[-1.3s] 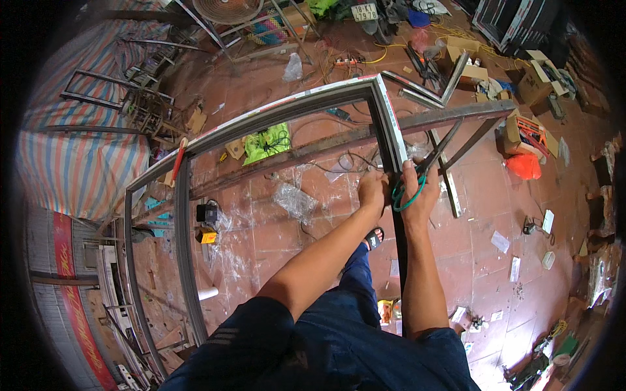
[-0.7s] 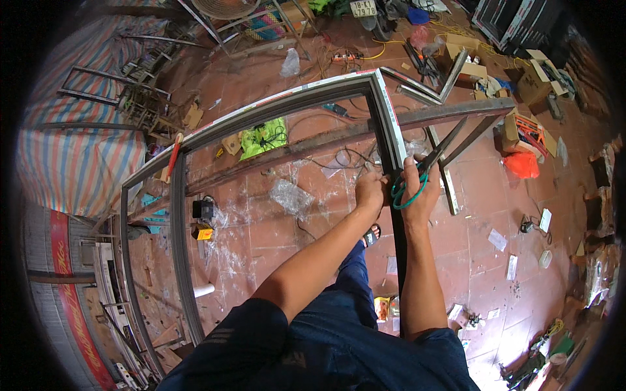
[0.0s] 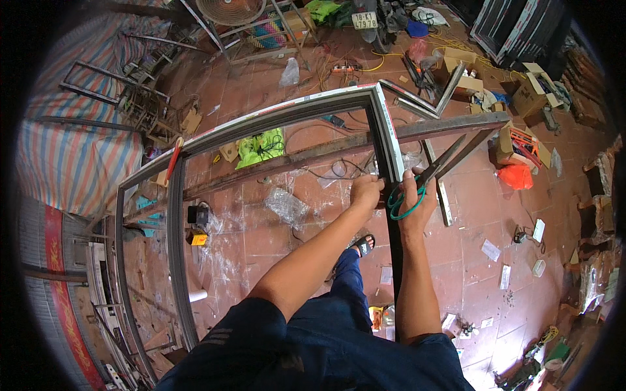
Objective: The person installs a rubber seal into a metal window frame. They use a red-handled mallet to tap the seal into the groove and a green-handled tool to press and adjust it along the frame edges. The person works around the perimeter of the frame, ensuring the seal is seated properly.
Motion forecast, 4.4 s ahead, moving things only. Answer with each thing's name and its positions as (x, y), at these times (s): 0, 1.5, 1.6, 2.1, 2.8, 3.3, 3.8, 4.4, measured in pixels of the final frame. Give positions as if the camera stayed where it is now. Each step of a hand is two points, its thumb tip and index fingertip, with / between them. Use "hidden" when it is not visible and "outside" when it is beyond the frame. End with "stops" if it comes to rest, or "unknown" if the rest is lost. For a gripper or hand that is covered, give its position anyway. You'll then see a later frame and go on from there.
left hand: (382, 182)/(381, 188) (370, 158)/(373, 162) (374, 154)/(377, 157) (368, 145)/(371, 151) (367, 140)/(368, 150) (366, 135)/(363, 150) (365, 133)/(363, 134) (368, 134)/(363, 138)

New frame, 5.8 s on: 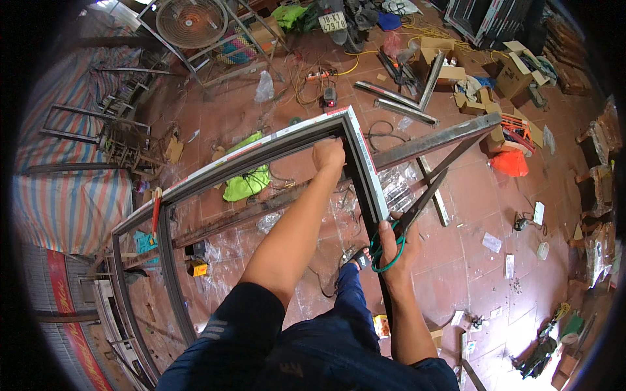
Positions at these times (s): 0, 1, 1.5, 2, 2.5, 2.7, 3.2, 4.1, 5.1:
green-handled scissors: (403, 225) (403, 222) (406, 215) (411, 213) (415, 213) (414, 218) (417, 220) (423, 227) (273, 240)
left hand: (339, 138)/(338, 145) (344, 151)/(341, 144) (366, 229)/(363, 212) (364, 212)/(358, 191) (358, 186)/(355, 175) (355, 187)/(352, 173) (350, 181)/(344, 154) (352, 171)/(345, 150) (269, 220)/(286, 216)
right hand: (384, 224)/(392, 217) (386, 220)/(392, 214) (392, 210)/(395, 206) (397, 209)/(399, 206) (399, 211)/(401, 207) (401, 213)/(399, 212) (402, 216)/(402, 211) (409, 222)/(409, 215) (269, 247)/(260, 224)

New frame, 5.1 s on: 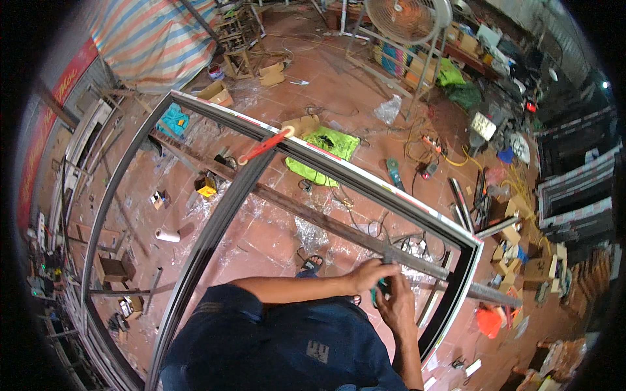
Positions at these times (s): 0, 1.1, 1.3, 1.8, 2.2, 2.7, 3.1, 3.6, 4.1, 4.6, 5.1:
green-handled scissors: (382, 283) (266, 159) (266, 155) (263, 148) stops
red-handled double-wheel seal roller: (266, 146) (401, 252) (438, 319) (445, 343) (448, 363) (445, 373) (451, 366) (448, 350) (446, 353) (444, 372) (449, 373)
left hand: (395, 270)/(402, 274) (274, 150)/(258, 156) (275, 139)/(256, 140) (299, 172)/(295, 161) (405, 317)/(403, 312) (425, 311)/(415, 312) (419, 320)/(409, 324) (419, 364)/(414, 368) (429, 370)/(417, 378) (410, 332)/(422, 317) (430, 305)/(433, 289)
right hand: (380, 289)/(390, 270) (396, 251)/(396, 251) (434, 316)/(437, 314) (453, 341)/(445, 337) (458, 363)/(448, 357) (450, 367)/(453, 360) (466, 361)/(465, 353) (454, 359)/(460, 336) (429, 353)/(444, 347) (435, 378)/(448, 367) (448, 380)/(452, 371)

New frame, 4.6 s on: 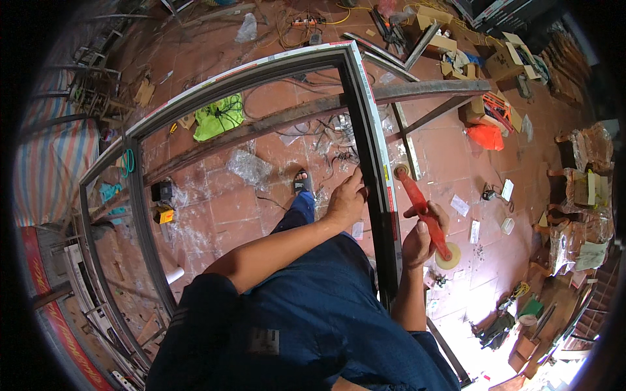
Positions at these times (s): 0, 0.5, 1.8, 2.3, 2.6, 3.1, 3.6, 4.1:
red-handled double-wheel seal roller: (424, 212) (423, 212) (387, 161) (393, 161) (383, 158) (382, 159) (379, 139) (375, 126)
left hand: (363, 188)/(364, 163) (360, 145)/(352, 127) (362, 132)/(358, 139) (362, 135)/(357, 142) (361, 133)/(357, 139) (361, 134)/(356, 142) (359, 118)/(355, 133) (358, 120)/(351, 130)
right hand: (420, 227)/(430, 203) (433, 222)/(430, 205) (391, 147)/(388, 163) (394, 155)/(390, 166) (385, 147)/(382, 163) (380, 148)/(380, 164) (383, 127)/(380, 144) (378, 117)/(376, 134)

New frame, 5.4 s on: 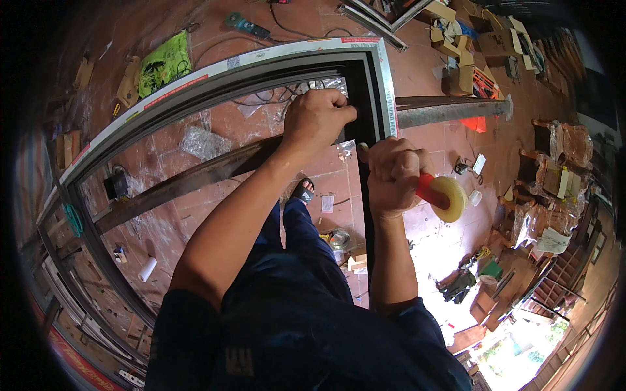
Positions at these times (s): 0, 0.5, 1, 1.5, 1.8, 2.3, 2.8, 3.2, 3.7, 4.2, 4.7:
red-handled double-wheel seal roller: (404, 176) (400, 174) (400, 151) (399, 110) (402, 101) (398, 78) (397, 82) (406, 105) (403, 171) (419, 233) (409, 262)
left hand: (352, 113)/(340, 114) (351, 101)/(341, 108) (347, 99)/(341, 110) (345, 114)/(348, 109) (356, 118)/(357, 107) (357, 119)/(352, 116) (359, 122)/(352, 120) (352, 115)/(351, 116) (354, 110)/(343, 111) (352, 101)/(339, 81) (347, 102)/(346, 80)
right hand: (411, 164)/(399, 176) (399, 155)/(392, 174) (408, 135)/(389, 139) (398, 87)/(392, 101) (397, 75)/(392, 98) (395, 49)/(394, 72) (401, 49)/(399, 73) (410, 73)/(408, 96) (407, 142)/(397, 164) (428, 221)/(419, 231) (418, 252)/(407, 259)

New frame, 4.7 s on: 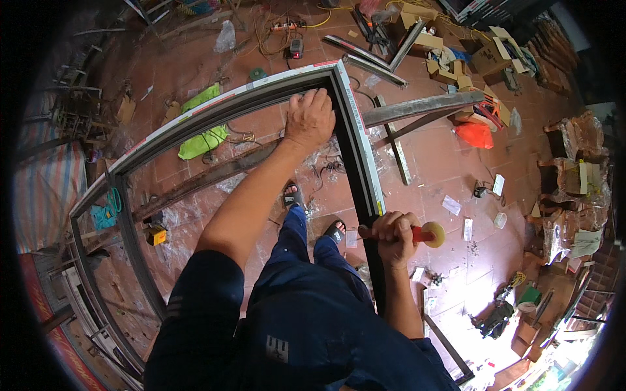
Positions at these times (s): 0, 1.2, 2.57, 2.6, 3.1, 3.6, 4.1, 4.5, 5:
red-handled double-wheel seal roller: (399, 234) (397, 219) (401, 217) stops
left hand: (333, 114)/(329, 97) (324, 118)/(317, 99) (351, 267)/(356, 251) (350, 270)/(358, 256) (354, 222)/(348, 191) (332, 149)/(322, 121) (324, 120)/(326, 104) (323, 105)/(322, 96) (322, 107)/(316, 90)
right hand: (404, 220)/(398, 233) (399, 200)/(395, 213) (427, 197)/(410, 211) (427, 197)/(410, 212) (432, 198)/(415, 210) (428, 198)/(411, 210) stops

